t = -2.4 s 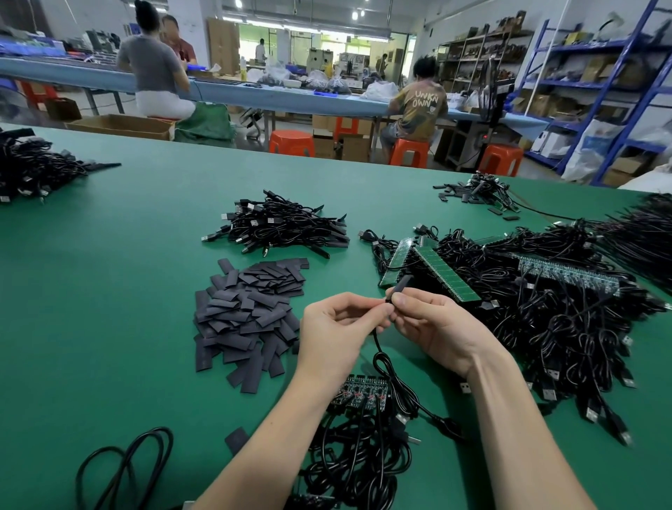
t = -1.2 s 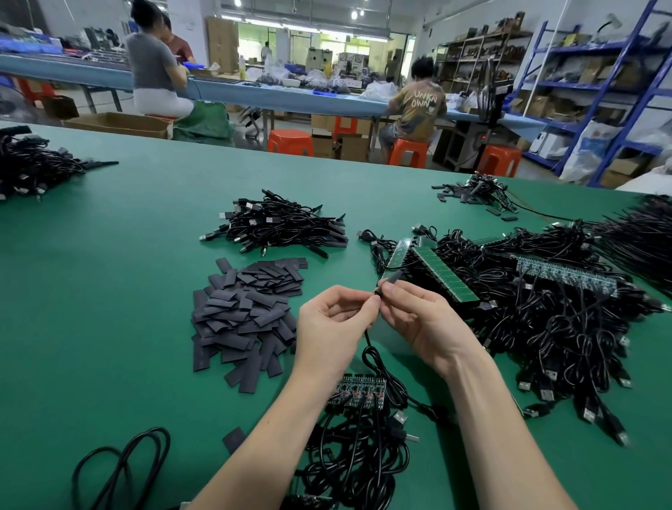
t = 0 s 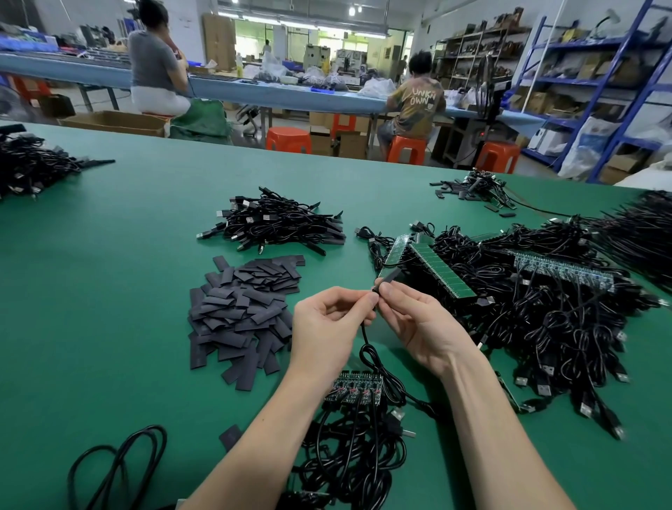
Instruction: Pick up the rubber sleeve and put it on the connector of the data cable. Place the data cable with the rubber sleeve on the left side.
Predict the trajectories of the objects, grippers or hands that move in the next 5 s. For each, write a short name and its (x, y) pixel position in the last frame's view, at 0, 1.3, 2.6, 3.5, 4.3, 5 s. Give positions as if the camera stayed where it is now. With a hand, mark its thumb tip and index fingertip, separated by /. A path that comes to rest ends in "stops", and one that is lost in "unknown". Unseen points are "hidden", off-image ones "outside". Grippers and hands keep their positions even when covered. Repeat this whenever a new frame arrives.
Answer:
dark rubber sleeve: (388, 278) (389, 278) (383, 274) (388, 274) (390, 269) (344, 195)
black USB data cable: (384, 376) (384, 375) (383, 374) (384, 374) (388, 366) (304, 190)
left hand: (373, 299)/(373, 300) (376, 299)/(374, 299) (374, 297)/(371, 291) (377, 301)/(375, 292) (386, 316)/(391, 327) (320, 186)/(318, 184)
right hand: (381, 291)/(377, 284) (385, 288)/(376, 285) (384, 277)/(382, 256) (391, 271)/(389, 253) (396, 259)/(400, 245) (364, 282)/(361, 284)

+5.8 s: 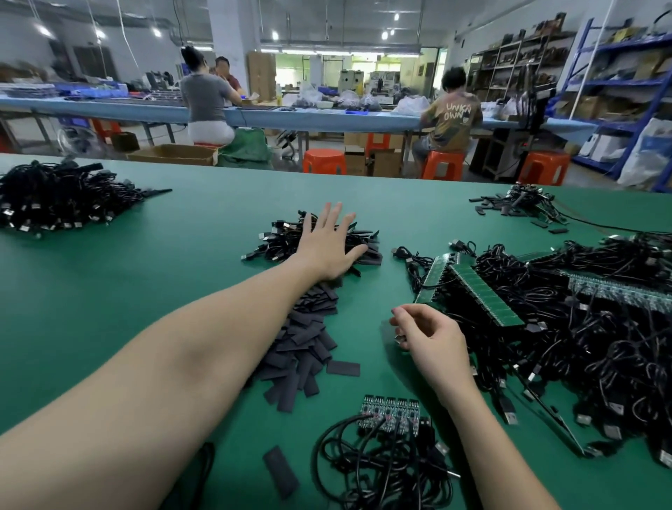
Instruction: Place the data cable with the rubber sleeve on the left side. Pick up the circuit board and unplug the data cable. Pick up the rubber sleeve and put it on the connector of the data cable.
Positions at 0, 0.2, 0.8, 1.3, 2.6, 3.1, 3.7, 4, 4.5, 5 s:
circuit board strip with cables: (390, 414) (390, 414) (395, 386) (385, 375) hidden hidden (396, 418) stops
dark rubber sleeve: hidden hidden hidden hidden hidden hidden (404, 287) (454, 285) (453, 295) (458, 299)
left hand: (364, 241)/(349, 209) (401, 259)/(388, 251) (404, 317)/(390, 369) (380, 296)/(372, 352) unknown
right hand: (397, 310)/(391, 316) (397, 307)/(390, 313) (399, 380)/(404, 374) (389, 370)/(392, 367) (321, 331)/(293, 325) (314, 341)/(307, 342) (394, 308)/(393, 284) (443, 303)/(439, 283) (441, 309)/(439, 295) (446, 311)/(444, 294)

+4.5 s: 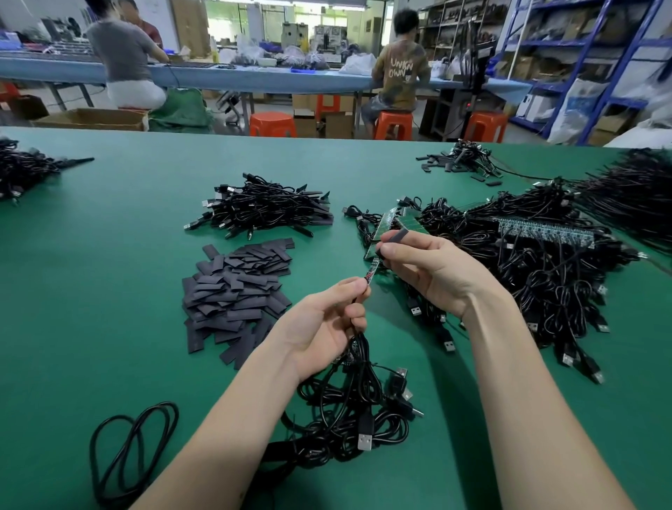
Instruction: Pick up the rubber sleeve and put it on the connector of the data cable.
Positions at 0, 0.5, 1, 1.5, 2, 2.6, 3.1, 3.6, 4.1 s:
dark rubber sleeve: (395, 239) (400, 242) (401, 246) (405, 254) (383, 255) (387, 255) (385, 260) (386, 259) (379, 267)
right hand: (385, 253)/(382, 240) (389, 255)/(387, 238) (392, 259)/(392, 241) (399, 268)/(396, 253) (376, 267)/(370, 252) (381, 264)/(375, 255) (380, 271)/(371, 264) (380, 269)/(371, 264) (374, 279)/(366, 274)

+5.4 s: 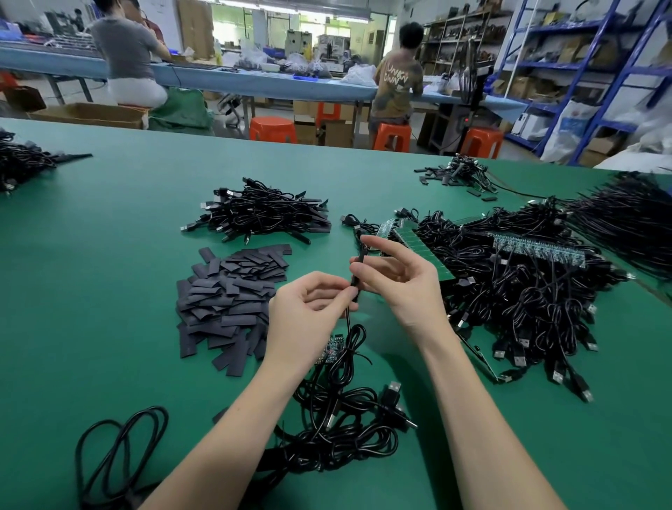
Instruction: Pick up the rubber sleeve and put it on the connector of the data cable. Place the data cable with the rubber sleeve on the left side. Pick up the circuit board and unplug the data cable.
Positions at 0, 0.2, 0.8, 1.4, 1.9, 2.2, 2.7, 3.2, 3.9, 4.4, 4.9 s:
circuit board strip with cables: (332, 349) (332, 349) (332, 349) (332, 349) (332, 349) (332, 349) (332, 349) (332, 349) (338, 310) (335, 308) hidden
dark rubber sleeve: (359, 263) (357, 261) (364, 256) (356, 232) hidden hidden hidden hidden hidden hidden hidden
black USB data cable: (343, 363) (344, 361) (346, 353) (340, 299) (284, 197) (281, 202) hidden hidden hidden hidden hidden
left hand: (355, 291)/(349, 289) (355, 291)/(349, 288) (363, 292)/(357, 290) (357, 268)/(352, 261) (286, 204)/(298, 204) (267, 225)/(277, 220) (283, 227)/(279, 223) (338, 267)/(343, 291) (349, 282)/(354, 296) (345, 293)/(359, 291) (348, 289)/(353, 289)
right hand: (353, 268)/(361, 238) (350, 267)/(358, 238) (359, 257)/(362, 238) (376, 258)/(354, 270) (351, 270)/(331, 295) (345, 271)/(330, 297) (343, 272)/(329, 298) (342, 292)/(338, 312) (346, 303)/(341, 298) (345, 297)/(343, 293) (356, 262)/(358, 253)

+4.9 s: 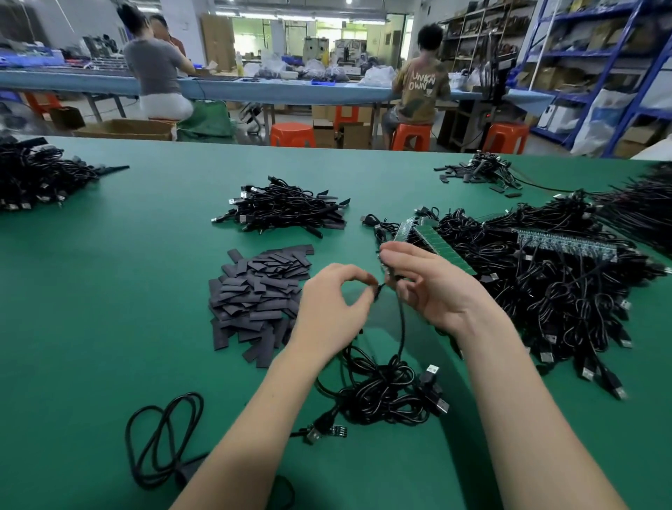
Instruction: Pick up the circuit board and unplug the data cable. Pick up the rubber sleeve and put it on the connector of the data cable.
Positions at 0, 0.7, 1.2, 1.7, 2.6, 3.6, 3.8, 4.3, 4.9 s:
dark rubber sleeve: hidden hidden hidden (355, 246) (395, 249) (404, 266) (404, 269) (405, 272) (401, 263)
black USB data cable: (397, 363) (359, 365) (354, 371) (349, 377) (348, 381) (347, 386) (346, 386) (346, 382) (345, 366)
left hand: (370, 285)/(375, 285) (375, 306)/(371, 296) unknown
right hand: (376, 259)/(378, 250) (338, 258)/(333, 256) (297, 300)/(303, 285) (349, 257)/(358, 255) (393, 251)/(389, 244) (400, 264)/(394, 260) (407, 274)/(394, 263) (402, 283)/(400, 265) (396, 267)/(392, 263)

